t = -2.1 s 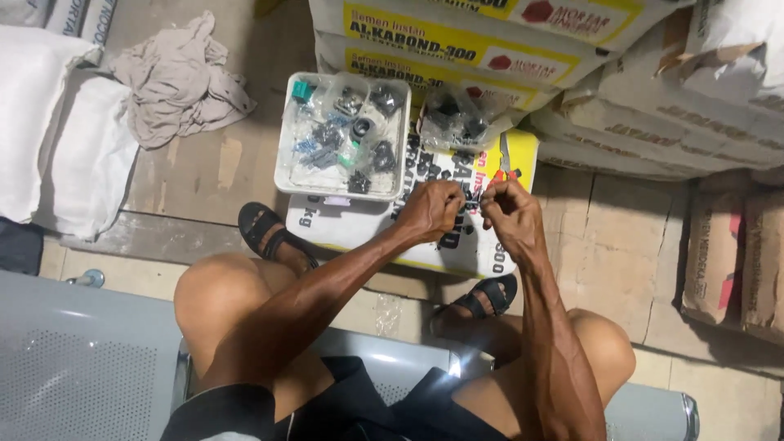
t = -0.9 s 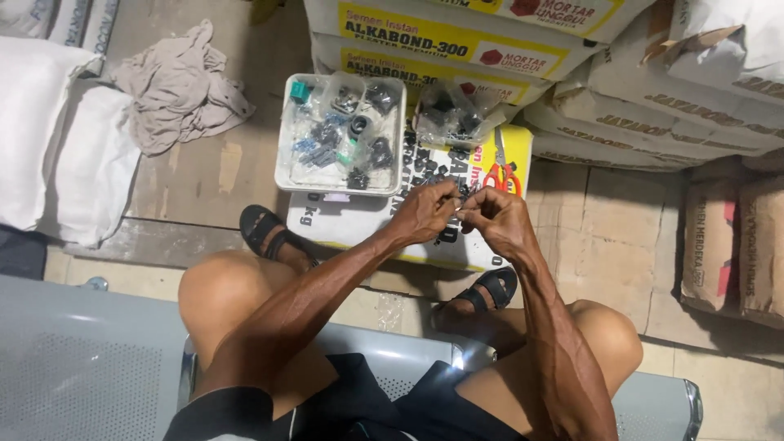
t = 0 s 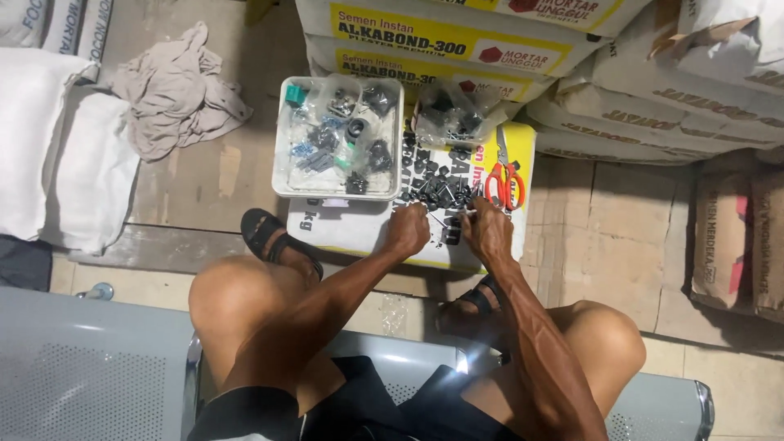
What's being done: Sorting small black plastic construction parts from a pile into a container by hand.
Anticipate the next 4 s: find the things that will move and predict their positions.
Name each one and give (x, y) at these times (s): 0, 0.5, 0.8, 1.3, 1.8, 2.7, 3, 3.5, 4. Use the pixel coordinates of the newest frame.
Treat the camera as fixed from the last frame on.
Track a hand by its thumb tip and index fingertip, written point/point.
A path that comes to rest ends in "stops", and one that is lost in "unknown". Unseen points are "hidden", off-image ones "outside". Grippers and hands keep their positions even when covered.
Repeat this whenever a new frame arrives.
small black plastic clip: hidden hidden hidden hidden hidden hidden (447, 194) (475, 192) (458, 199)
left hand: (423, 219)/(424, 220) (431, 219)/(429, 223) (431, 219)/(429, 223) (456, 203)/(461, 199) (431, 205)/(430, 209) (424, 218)/(428, 221) (429, 209)/(429, 192) (454, 195)/(457, 199) (443, 208)/(448, 214)
right hand: (462, 218)/(468, 210) (452, 213)/(459, 210) (448, 212)/(458, 209) (461, 211)/(464, 203) (480, 243)/(475, 231) (432, 201)/(431, 193) (449, 199)/(447, 186) (483, 193)/(485, 181) (467, 208)/(462, 200)

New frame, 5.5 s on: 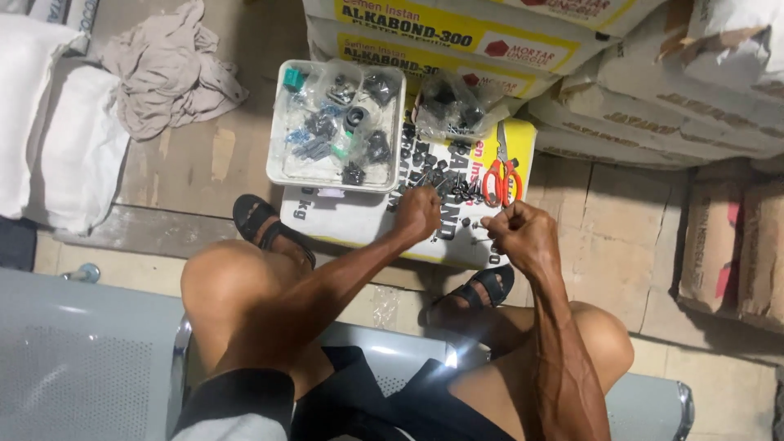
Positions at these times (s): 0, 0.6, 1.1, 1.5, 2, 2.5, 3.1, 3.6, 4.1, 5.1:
small black plastic clip: hidden hidden (455, 188) (473, 182) (473, 185) (468, 181) hidden hidden hidden hidden
small black plastic clip: hidden hidden hidden hidden hidden hidden hidden hidden (441, 176) (471, 169)
left hand: (436, 205)/(435, 211) (423, 205)/(425, 209) (432, 195)/(439, 192) (455, 185)/(464, 184) (460, 183)/(464, 191) (465, 181)/(456, 170) (429, 209)/(428, 213) (416, 205)/(421, 207) (433, 189)/(433, 179) (466, 164)/(462, 169)
right hand: (481, 220)/(495, 229) (465, 196)/(471, 187) (453, 188)/(455, 184) (484, 181)/(482, 174) (485, 195)/(482, 183) (466, 183)/(477, 179) (488, 221)/(495, 215) (445, 197)/(450, 192) (450, 181)/(445, 171) (470, 175)/(481, 166)

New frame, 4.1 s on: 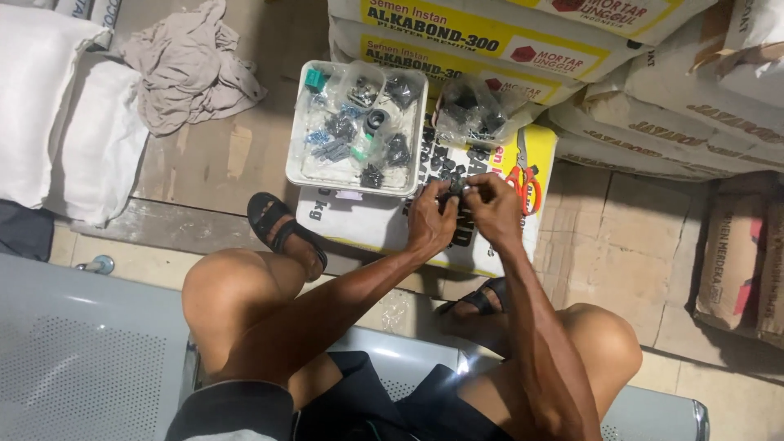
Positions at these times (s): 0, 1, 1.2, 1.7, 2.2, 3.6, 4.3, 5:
small black plastic clip: (462, 186) (495, 182) (498, 194) hidden hidden hidden hidden hidden
left hand: (453, 199)/(453, 189) (490, 176)/(485, 181) (497, 187)/(493, 188) (462, 218)/(459, 216) (436, 209)/(437, 197) (475, 197)/(475, 200) (453, 206)/(451, 212) (436, 202)/(437, 197)
right hand: (470, 192)/(466, 181) (493, 187)/(505, 178) (489, 201)/(499, 190) (507, 226)/(519, 221) (476, 210)/(482, 205) (482, 212)/(488, 209) (503, 230)/(504, 225) (492, 221)/(498, 216)

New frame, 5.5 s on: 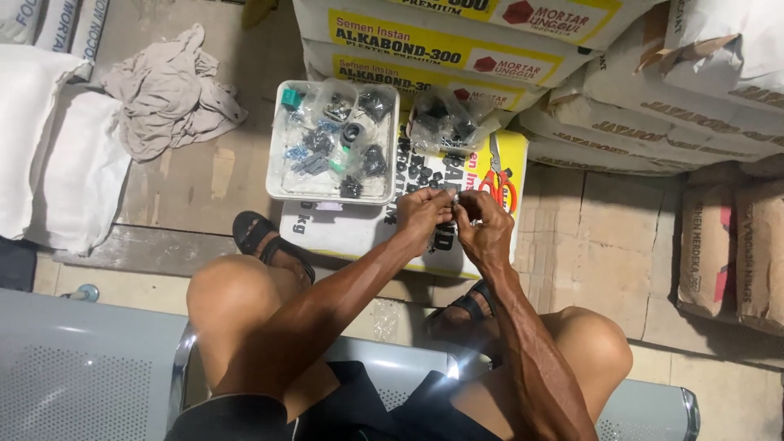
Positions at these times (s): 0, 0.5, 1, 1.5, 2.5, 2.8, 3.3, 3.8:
small black plastic clip: (454, 200) (460, 203) (461, 218) (460, 215) (477, 206) (474, 209) (471, 203) hidden
left hand: (454, 191)/(451, 197) (457, 197)/(456, 199) (455, 213)/(457, 216) (456, 209)/(460, 208) (469, 208)/(477, 205) (467, 206)/(474, 203) (463, 211)/(468, 207) (437, 201)/(435, 204)
right hand: (458, 205)/(460, 197) (457, 214)/(465, 205) (466, 225)/(469, 223) (465, 223)/(465, 216) (475, 202)/(483, 208) (474, 208)/(479, 209) (474, 209)/(476, 208) (502, 222)/(500, 226)

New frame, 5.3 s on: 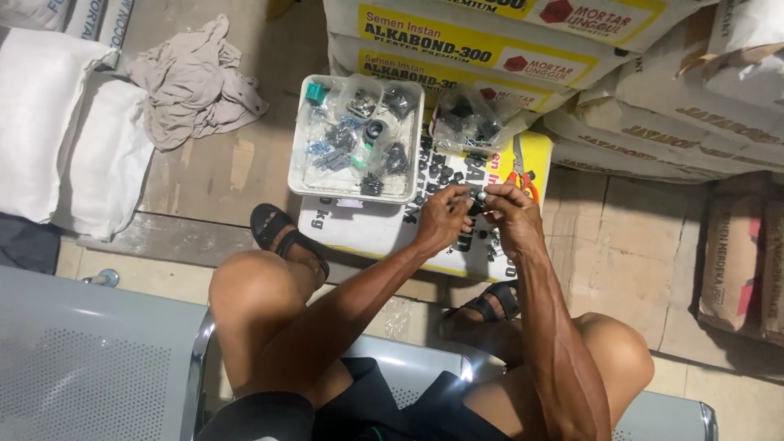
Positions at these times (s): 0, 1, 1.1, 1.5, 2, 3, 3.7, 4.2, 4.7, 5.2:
small black plastic clip: (478, 192) (485, 205) (486, 209) (500, 211) hidden hidden hidden hidden hidden hidden
small black plastic clip: hidden hidden hidden hidden hidden (474, 191) (480, 202) (491, 204) (498, 208) hidden
left hand: (466, 202)/(469, 191) (480, 205)/(486, 204) (481, 210)/(486, 209) (487, 213)/(496, 210) (460, 205)/(464, 207) (461, 198)/(462, 196) (475, 199)/(479, 202) (486, 196)/(491, 195) (489, 208)/(495, 208) (463, 191)/(467, 199)
right hand: (485, 199)/(487, 187) (489, 205)/(490, 204) (487, 210)/(489, 208) (500, 223)/(497, 222) (497, 239)/(495, 237) (478, 196)/(479, 184) (479, 211)/(487, 203) (493, 204)/(498, 201) (499, 212)/(504, 210) (485, 226)/(483, 224)

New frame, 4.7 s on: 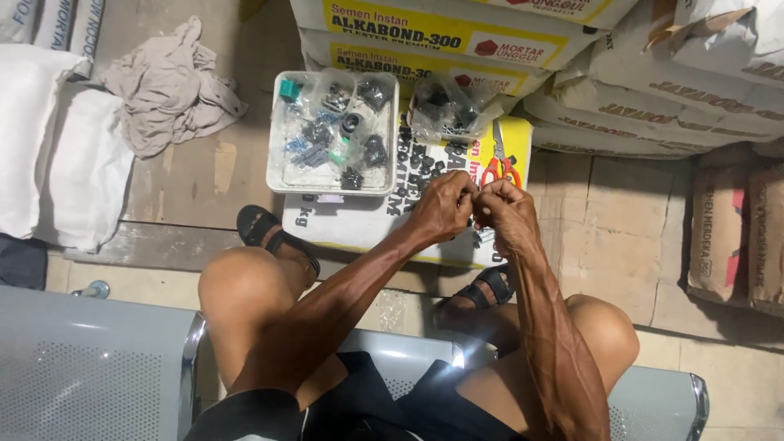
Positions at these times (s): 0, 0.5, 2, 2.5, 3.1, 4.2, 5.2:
left hand: (466, 197)/(473, 196) (441, 181)/(447, 190) (451, 194)/(457, 196) (455, 206)/(458, 212) (442, 188)/(446, 191) (443, 201)/(445, 203) (456, 177)/(459, 180)
right hand: (476, 200)/(480, 198) (467, 215)/(465, 213) (473, 192)/(475, 180) (459, 211)/(463, 203) (468, 206)/(472, 198) (477, 195)/(477, 190) (476, 174)/(473, 173)

